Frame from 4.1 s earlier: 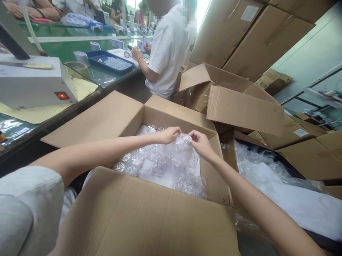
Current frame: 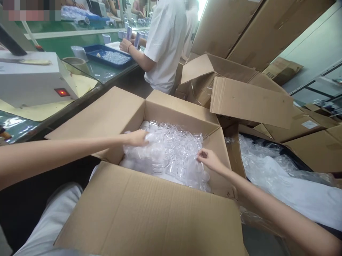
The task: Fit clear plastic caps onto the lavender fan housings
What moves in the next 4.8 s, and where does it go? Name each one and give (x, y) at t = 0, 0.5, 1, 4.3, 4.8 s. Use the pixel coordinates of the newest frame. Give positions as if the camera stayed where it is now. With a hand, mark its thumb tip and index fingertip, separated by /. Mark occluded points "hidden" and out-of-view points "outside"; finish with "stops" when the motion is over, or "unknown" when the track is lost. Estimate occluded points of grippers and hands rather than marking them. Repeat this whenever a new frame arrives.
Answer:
thin clear plastic film: (151, 149) (191, 151) hidden hidden hidden
left hand: (149, 146)/(149, 147) (191, 145)/(192, 146) unknown
right hand: (191, 158)/(195, 160) (186, 140)/(186, 143) (203, 170)/(199, 166) unknown

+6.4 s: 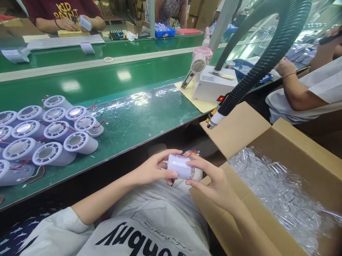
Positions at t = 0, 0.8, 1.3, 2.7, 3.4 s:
lavender fan housing: (179, 166) (181, 173) (181, 175) (214, 135) (211, 134)
clear plastic cap: (192, 169) (191, 175) (191, 178) (212, 141) (210, 140)
left hand: (178, 176)/(182, 153) (177, 193)/(187, 158) (175, 194)/(187, 160) (212, 133)/(209, 131) (211, 130)/(206, 131)
right hand: (187, 179)/(187, 162) (191, 176)/(188, 165) (193, 163)/(189, 173) (205, 146)/(212, 137) (204, 144)/(210, 136)

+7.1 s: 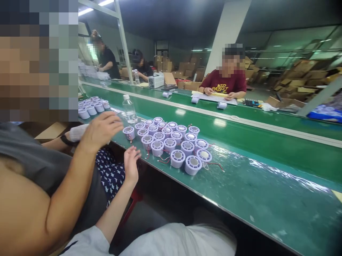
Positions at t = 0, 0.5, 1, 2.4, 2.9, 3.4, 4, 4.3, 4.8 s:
lavender fan housing: (177, 159) (179, 155) (236, 241) outside outside outside outside outside outside
left hand: (138, 143)/(146, 143) (204, 169)/(196, 161) (253, 220)/(254, 243) outside outside outside outside outside outside

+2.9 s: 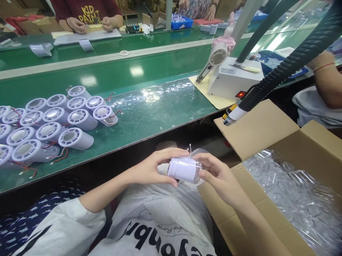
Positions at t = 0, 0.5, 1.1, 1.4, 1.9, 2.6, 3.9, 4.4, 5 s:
lavender fan housing: (182, 169) (182, 171) (180, 166) (188, 157) (218, 130) (209, 160) hidden (137, 68) (137, 68)
clear plastic cap: (194, 172) (194, 174) (192, 169) (196, 160) (223, 136) (216, 164) hidden (138, 72) (138, 72)
lavender fan housing: (105, 115) (105, 115) (105, 115) (105, 115) (105, 115) (105, 115) hidden (83, 102) (161, 152)
left hand: (176, 190)/(190, 154) (177, 190)/(190, 158) (180, 179)/(184, 154) (188, 166)/(190, 140) (221, 133)/(220, 123) (205, 171)/(211, 146) unknown
right hand: (195, 169)/(192, 160) (196, 156)/(193, 168) (194, 167)/(190, 159) (192, 169)/(198, 155) (216, 140)/(224, 133) (221, 164)/(209, 148) (267, 170)/(270, 169) unknown

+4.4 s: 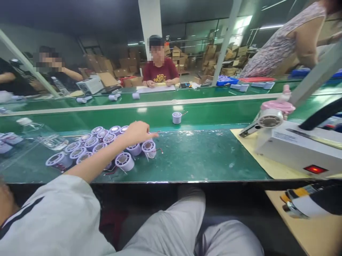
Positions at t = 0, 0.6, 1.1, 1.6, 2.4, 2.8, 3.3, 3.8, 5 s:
lavender fan housing: (141, 135) (190, 209) (208, 250) (223, 253) outside outside outside outside hidden
clear plastic cap: hidden outside (236, 254) outside outside outside outside outside hidden
left hand: (157, 135)/(151, 133) (193, 179)/(198, 200) outside outside/(238, 243) outside/(241, 248) outside/(242, 254) outside outside/(242, 253) unknown

